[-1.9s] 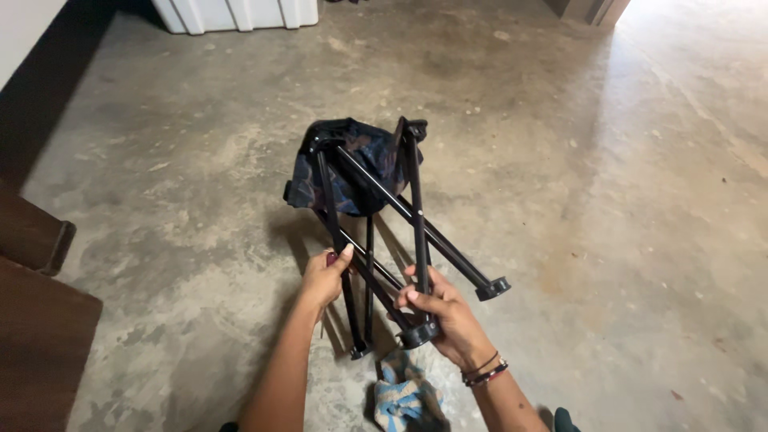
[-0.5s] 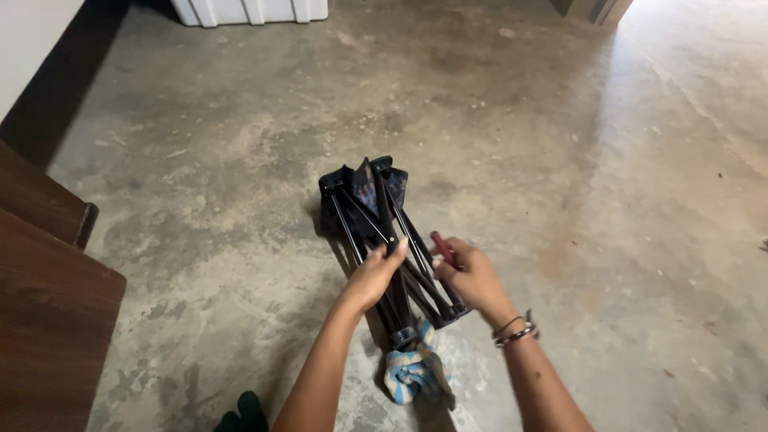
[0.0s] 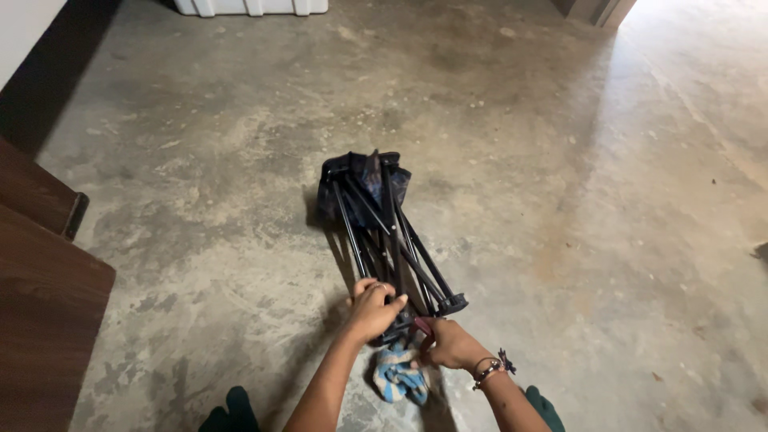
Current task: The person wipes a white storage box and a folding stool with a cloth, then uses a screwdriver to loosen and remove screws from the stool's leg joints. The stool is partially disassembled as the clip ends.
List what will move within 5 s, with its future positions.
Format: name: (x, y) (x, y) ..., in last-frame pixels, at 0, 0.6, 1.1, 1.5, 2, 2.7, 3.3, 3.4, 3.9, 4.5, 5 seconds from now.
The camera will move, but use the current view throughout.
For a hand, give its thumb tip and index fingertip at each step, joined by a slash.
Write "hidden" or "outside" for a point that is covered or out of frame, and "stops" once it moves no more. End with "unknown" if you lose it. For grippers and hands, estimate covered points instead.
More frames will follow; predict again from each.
black folding stool with camouflage seat: (378, 234) (370, 214) (364, 188) (322, 149) (340, 182) (369, 175) (370, 181) (370, 181) (369, 185) (373, 199) (368, 205)
red-handled screwdriver: (424, 329) (454, 310) (487, 296) (405, 368) (514, 217) (541, 276) (519, 275) (519, 275) (518, 274) (498, 269) (497, 269)
blue and beige striped cloth: (401, 374) (408, 391) stops
small metal screw: hidden hidden hidden hidden (421, 261) (448, 288) (449, 287) (449, 287) (448, 286) hidden hidden
left hand: (407, 297)/(395, 293) (405, 251)/(378, 228) (422, 229)/(405, 208) (402, 238)/(394, 200) (416, 280)/(403, 232) (429, 316)/(428, 266) (439, 315)/(431, 266) (438, 315)/(429, 264) (437, 314)/(433, 265) (435, 321)/(428, 289) (431, 309)/(422, 277)
right hand: (417, 365)/(415, 334) (446, 337)/(446, 316) (476, 305)/(480, 300) (409, 388)/(399, 374) (517, 214)/(509, 221) (573, 292)/(551, 270) (546, 288)/(528, 270) (547, 288)/(528, 270) (548, 283)/(529, 268) (546, 274)/(512, 251) (521, 277)/(525, 274)

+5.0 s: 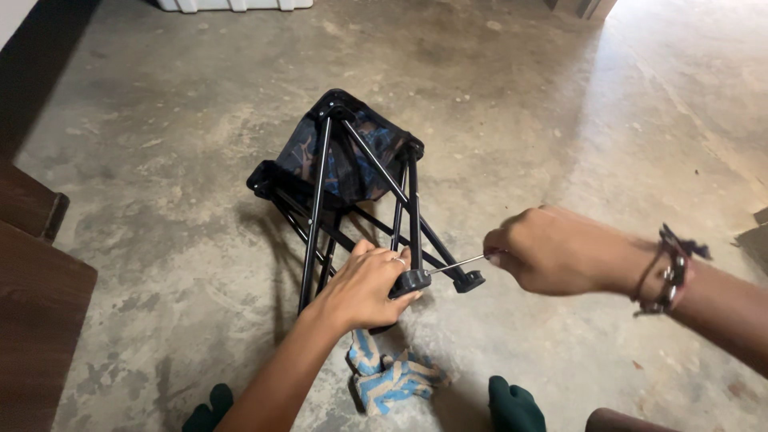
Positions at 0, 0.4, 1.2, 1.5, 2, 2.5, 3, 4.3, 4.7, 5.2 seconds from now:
red-handled screwdriver: (478, 258) (469, 265) (472, 266) (465, 266) (458, 259) (449, 249) (450, 229) (453, 254) (444, 283) (438, 278)
left hand: (415, 300)/(405, 268) (417, 301)/(407, 269) (411, 291)/(402, 264) (412, 298)/(405, 266) (404, 293)/(398, 262) (403, 288)/(399, 260) (400, 271)/(387, 249) (415, 288)/(398, 276) (384, 299)/(378, 281) (378, 288)/(375, 263)
right hand: (501, 265)/(505, 262) (502, 269)/(487, 264) (493, 271)/(493, 287) (490, 270)/(491, 273) (465, 254)/(471, 258) (480, 250)/(480, 241) (458, 239)/(461, 225) (461, 256)/(481, 252) (455, 294)/(457, 278) (437, 282)/(453, 302)

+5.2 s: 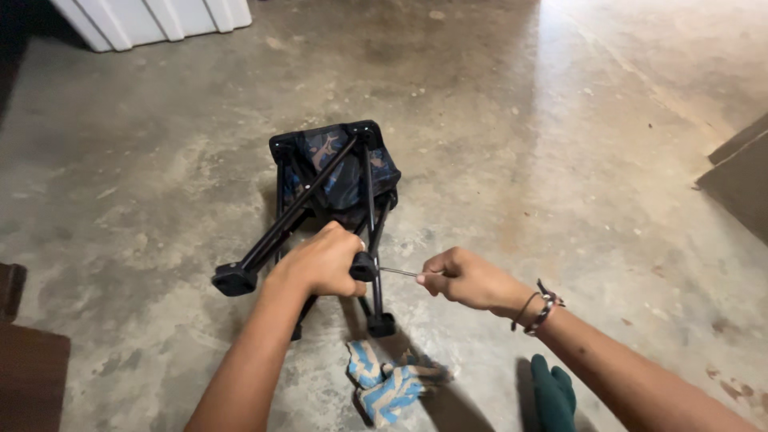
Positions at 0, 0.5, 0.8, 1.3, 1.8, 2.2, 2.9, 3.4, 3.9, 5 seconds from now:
red-handled screwdriver: (415, 275) (401, 275) (410, 271) (398, 265) (400, 260) (396, 255) (403, 256) (401, 250) (393, 249) (406, 267)
left hand: (358, 295)/(351, 270) (351, 289)/(370, 239) (361, 285)/(377, 249) (350, 285)/(379, 211) (346, 274)/(362, 202) (351, 279)/(368, 200) (356, 284)/(377, 205) (345, 274)/(360, 193) (348, 283)/(368, 203) (335, 234)/(351, 250)
right hand: (415, 279)/(434, 295) (407, 284)/(414, 282) (408, 282)/(415, 278) (408, 269)/(422, 269) (403, 255)/(407, 278) (409, 263)/(415, 259) (408, 257)/(423, 253) (405, 259)/(414, 261) (420, 251)/(415, 250) (421, 273)/(401, 264)

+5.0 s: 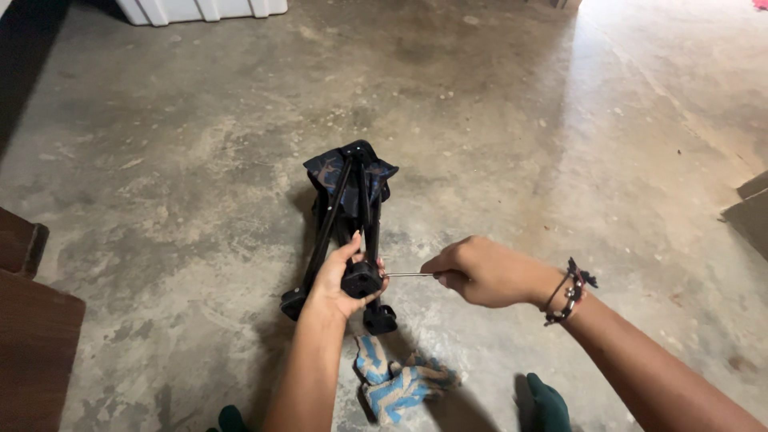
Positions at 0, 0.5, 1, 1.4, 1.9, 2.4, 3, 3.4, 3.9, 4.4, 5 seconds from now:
black folding stool with camouflage seat: (349, 222) (360, 220) (361, 222) (358, 223) (358, 223) (367, 230) (364, 228) (362, 229) (367, 226) stops
red-handled screwdriver: (428, 274) (431, 267) (423, 267) (414, 272) (427, 275) (426, 289) (434, 288) (421, 287) (436, 286) (424, 285) (445, 276)
left hand: (356, 233)/(370, 251) (361, 235)/(384, 252) (365, 239)/(385, 252) (364, 238)/(380, 248) (375, 247)/(384, 251) (388, 264)/(398, 271) (386, 259)/(395, 265) (384, 262)/(393, 268) (388, 259)/(398, 265) (383, 258)/(393, 264) (390, 261)/(397, 268)
right hand: (444, 281)/(423, 271) (447, 266)/(442, 275) (437, 271)/(438, 268) (439, 275)/(440, 268) (434, 272)/(449, 299) (457, 289)/(458, 288) (445, 290)/(463, 309) (448, 291)/(451, 283) (456, 285)/(453, 299) (449, 288)/(440, 273) (463, 281)/(447, 273)

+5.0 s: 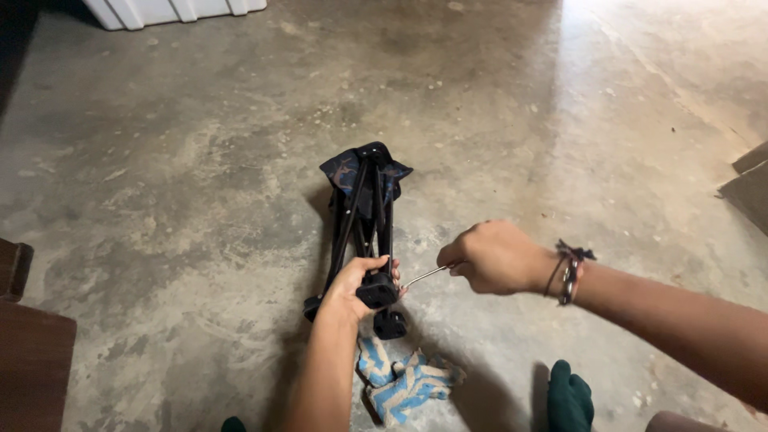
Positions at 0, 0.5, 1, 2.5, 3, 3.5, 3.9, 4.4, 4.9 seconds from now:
red-handled screwdriver: (442, 269) (438, 275) (443, 272) (428, 259) (424, 257) (433, 251) (440, 253) (474, 287) (477, 249)
small metal screw: hidden hidden hidden (406, 278) (406, 276) (409, 276) (425, 274) (434, 287) (445, 300)
left hand: (386, 257)/(393, 263) (377, 253)/(387, 259) (384, 251)/(393, 256) (385, 246)/(396, 253) (388, 247)/(399, 255) (389, 245)/(400, 254) (389, 244)/(400, 254) (378, 234)/(399, 252) (358, 220)/(398, 241)
right hand: (460, 272)/(444, 266) (453, 274)/(450, 272) (453, 265)/(462, 273) (415, 263)/(419, 283) (410, 272)/(415, 280) (415, 276)/(414, 274) (426, 274)/(426, 270) (466, 301)/(464, 302) (455, 258)/(457, 252)

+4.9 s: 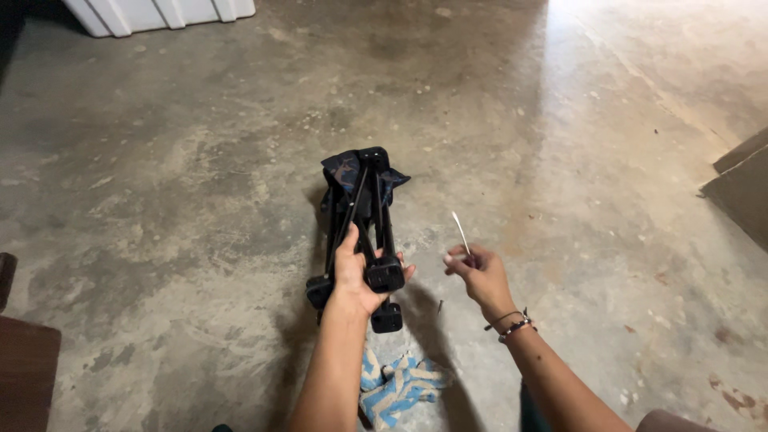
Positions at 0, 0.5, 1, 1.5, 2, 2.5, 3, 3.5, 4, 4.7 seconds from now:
black folding stool with camouflage seat: (360, 224) (347, 215) (341, 231) (340, 232) (334, 233) (308, 174) (272, 194) (270, 274) (261, 289) (180, 323)
red-handled screwdriver: (468, 251) (443, 226) (433, 219) (437, 212) (444, 212) (439, 237) (421, 232) (420, 225) (414, 222) (384, 184)
left hand: (349, 224)/(389, 244) (369, 209)/(399, 217) (362, 196)/(408, 198) (375, 194)/(411, 198) (379, 211)/(401, 211) (387, 224)/(383, 206) (383, 233)/(374, 221) (376, 241)/(386, 252) (362, 277)/(367, 224) (297, 238)/(290, 214)
right hand: (447, 260)/(449, 254) (416, 238)/(415, 221) (394, 241)/(422, 194) (402, 231)/(422, 195) (418, 228)/(427, 223) (417, 255)/(426, 246) (398, 250)/(406, 238) (395, 240)/(394, 228) (389, 243)/(387, 229) (377, 194)/(377, 179)

